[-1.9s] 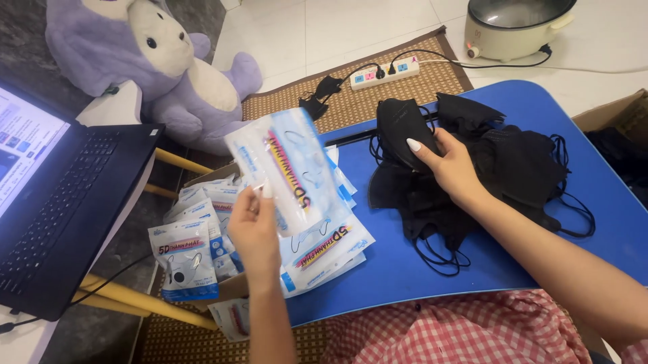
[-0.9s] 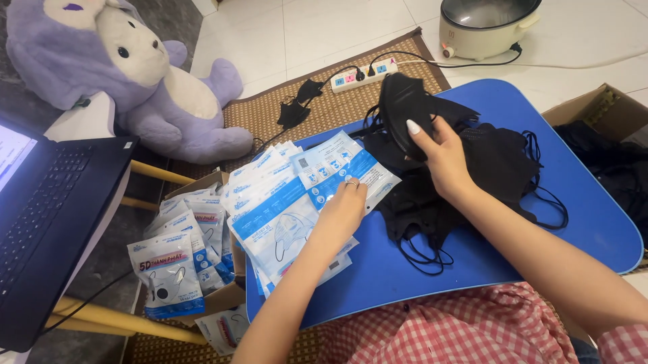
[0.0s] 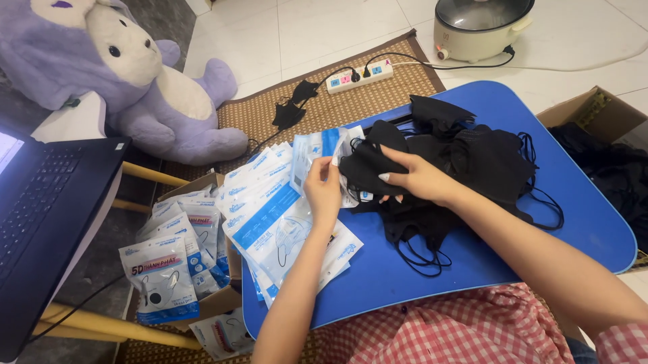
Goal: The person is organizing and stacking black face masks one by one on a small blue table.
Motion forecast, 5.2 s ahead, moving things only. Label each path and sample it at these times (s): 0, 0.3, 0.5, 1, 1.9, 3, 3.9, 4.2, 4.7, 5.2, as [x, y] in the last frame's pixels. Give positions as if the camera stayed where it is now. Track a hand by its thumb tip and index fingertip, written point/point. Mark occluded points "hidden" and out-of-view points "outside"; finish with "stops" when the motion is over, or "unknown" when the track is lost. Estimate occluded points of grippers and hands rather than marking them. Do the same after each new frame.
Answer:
blue and white plastic mask pouch: [324, 162] [320, 149] [316, 148] [317, 144] [334, 147] [355, 140] [359, 145] [365, 147] [333, 145] [360, 167]
left hand: [333, 167]/[336, 161] [346, 165]/[347, 161] [346, 163]/[346, 157] [349, 165]/[350, 158] [366, 171]/[368, 163] [341, 157]/[341, 151] [344, 160]/[335, 145] [351, 163]/[348, 149] [340, 160]/[338, 142] [314, 166]/[356, 181]
right hand: [384, 180]/[373, 147] [384, 185]/[371, 156] [385, 183]/[373, 153] [376, 182]/[369, 154] [366, 178]/[362, 149] [375, 166]/[370, 159] [380, 157]/[380, 146] [387, 153]/[384, 143] [399, 151]/[385, 131] [379, 168]/[380, 144]

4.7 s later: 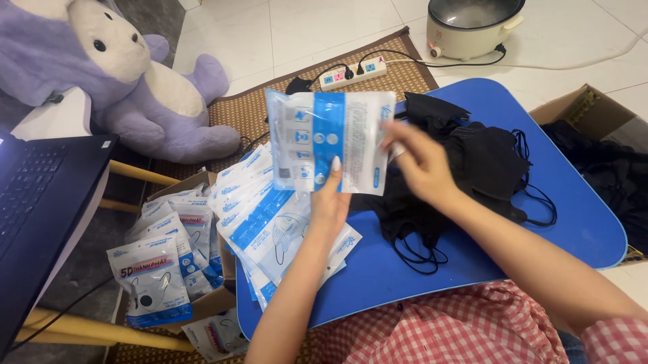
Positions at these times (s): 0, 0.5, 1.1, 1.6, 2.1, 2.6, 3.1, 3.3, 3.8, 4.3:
blue and white plastic mask pouch: [330, 142] [357, 164] [286, 133] [166, 255] [179, 283] [180, 289] stops
stack of black face masks: hidden [374, 138] [374, 138] [374, 138] [374, 138] [377, 144] [351, 151] [362, 155] [333, 157] [316, 155]
left hand: [338, 156]/[335, 139] [310, 163]/[353, 179] [284, 166]/[267, 160] [165, 280]/[125, 295] [165, 253]/[129, 250] [344, 166]/[343, 146] [345, 166]/[352, 164] [353, 172]/[355, 172] [318, 170]/[327, 171] [310, 169]/[317, 167]
right hand: [397, 148]/[383, 128] [376, 165]/[378, 140] [393, 138]/[373, 134] [388, 144]/[371, 140] [413, 115]/[402, 114] [391, 165]/[383, 151] [374, 164]/[368, 150] [383, 152]/[380, 157] [383, 146]/[374, 162] [380, 184]/[385, 172]

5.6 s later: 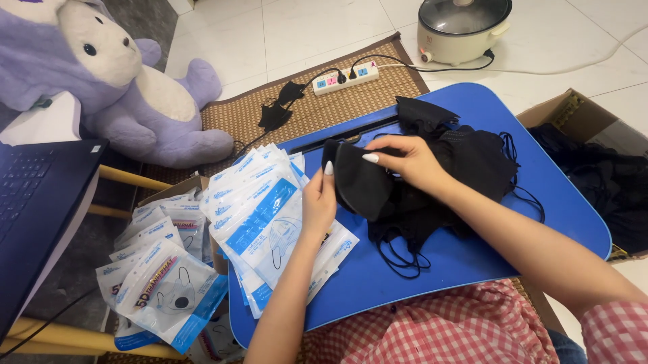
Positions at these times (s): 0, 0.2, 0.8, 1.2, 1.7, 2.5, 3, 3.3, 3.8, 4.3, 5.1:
stack of black face masks: [342, 170] [349, 170] [299, 164] [303, 163] [302, 162] [299, 161] [298, 161] [300, 161] [335, 166] [327, 160] [329, 161]
black face mask: hidden hidden [381, 208] [380, 209] [368, 193] [366, 171] [367, 149] [387, 127] [364, 149] [344, 164] [339, 160]
left hand: [327, 172]/[339, 165] [328, 168]/[345, 160] [290, 168]/[296, 164] [294, 169]/[299, 164] [293, 166]/[298, 160] [289, 169]/[293, 163] [289, 170]/[290, 163] [289, 165]/[293, 159] [328, 168]/[337, 164] [317, 165]/[319, 151] [318, 166]/[323, 151]
right hand: [368, 160]/[364, 146] [369, 155]/[365, 143] [397, 126]/[395, 117] [388, 212]/[386, 192] [381, 171]/[361, 169] [378, 151]/[380, 146] [387, 128]/[386, 125] [413, 107]/[412, 96] [391, 136]/[388, 125] [365, 168]/[360, 151] [367, 169]/[358, 155]

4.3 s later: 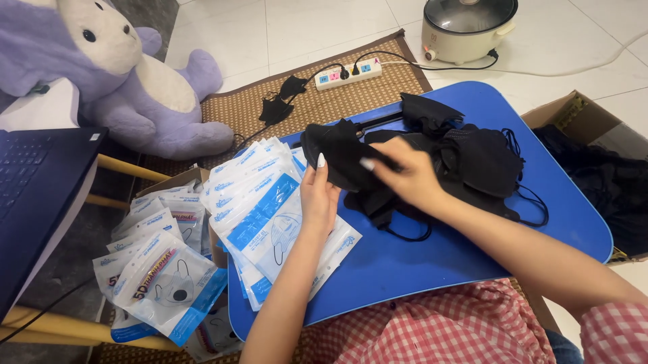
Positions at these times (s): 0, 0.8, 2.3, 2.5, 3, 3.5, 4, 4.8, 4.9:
stack of black face masks: [334, 155] [335, 155] [315, 160] [335, 160] [337, 160] [305, 156] [307, 157] [328, 162] [331, 162]
black face mask: hidden hidden [386, 119] [343, 157] [345, 149] hidden hidden hidden hidden
black face mask: hidden hidden [377, 192] [377, 192] [377, 192] [377, 192] [375, 192] [362, 147] [360, 152]
left hand: [322, 159]/[324, 146] [323, 161]/[328, 145] [311, 160]/[311, 159] [334, 162]/[338, 154] [329, 163]/[335, 151] [299, 161]/[294, 156] [300, 158]/[294, 156] [323, 162]/[319, 157] [329, 163]/[325, 157]
right hand: [371, 164]/[367, 146] [373, 165]/[364, 150] [406, 124]/[408, 110] [371, 170]/[357, 161] [373, 167]/[358, 145] [372, 182]/[367, 162] [385, 211]/[373, 175] [391, 127]/[369, 159] [381, 142]/[384, 161]

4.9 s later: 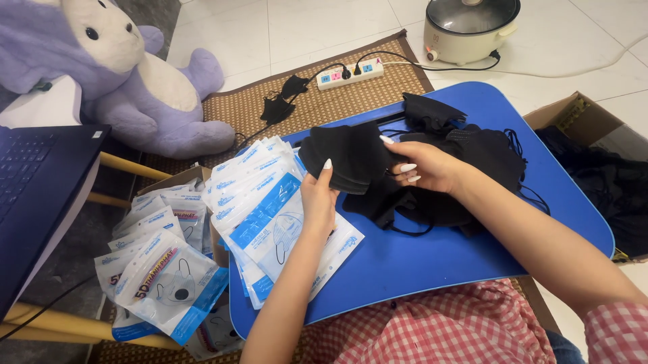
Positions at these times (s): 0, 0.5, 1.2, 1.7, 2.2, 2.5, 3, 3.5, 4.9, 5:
stack of black face masks: [333, 159] [340, 162] [357, 168] [361, 175] [323, 152] [307, 158] [305, 156] [347, 154] [332, 159] [332, 158]
black face mask: [371, 203] [371, 203] [371, 203] [371, 203] [371, 203] [371, 196] [387, 116] [353, 148] hidden hidden
black face mask: [433, 110] [433, 110] [433, 110] [433, 110] [433, 110] [433, 110] [433, 110] [433, 110] [395, 128] [399, 127]
left hand: [331, 160]/[327, 154] [339, 160]/[336, 152] [369, 178]/[354, 146] [358, 180]/[356, 154] [315, 160]/[310, 156] [298, 157]/[293, 155] [297, 154]/[296, 155] [327, 154]/[342, 148] [324, 158]/[317, 156] [322, 159]/[317, 156]
right hand: [383, 140]/[385, 159] [384, 149]/[395, 162] [351, 203]/[355, 136] [352, 195]/[348, 153] [382, 147]/[374, 134] [382, 196]/[381, 174] [406, 121]/[411, 104] [365, 178]/[348, 169] [425, 109]/[421, 122] [432, 104]/[428, 113]

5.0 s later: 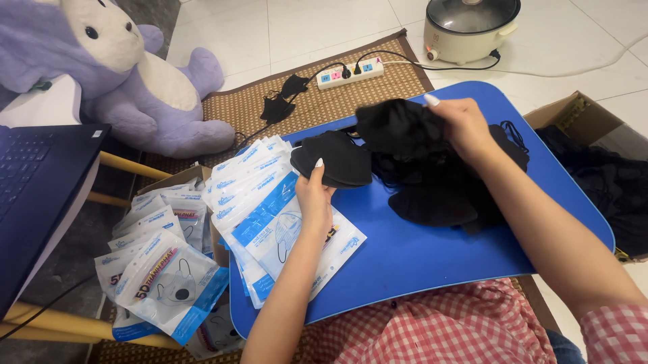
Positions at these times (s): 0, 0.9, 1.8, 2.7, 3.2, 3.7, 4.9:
stack of black face masks: [332, 159] [321, 153] [333, 154] [356, 173] [350, 163] [347, 159] [358, 147]
black face mask: [399, 127] [413, 100] hidden hidden hidden hidden hidden
left hand: [321, 160]/[316, 156] [314, 160]/[311, 151] [332, 166]/[326, 149] [367, 179]/[355, 154] [344, 167]/[340, 163] [344, 167]/[331, 148] [337, 157]/[316, 138]
right hand: [432, 105]/[428, 114] [438, 89]/[429, 89] [402, 125]/[401, 115] [349, 189]/[346, 149] [357, 178]/[359, 138] [356, 174]/[356, 170] [371, 158]/[370, 156]

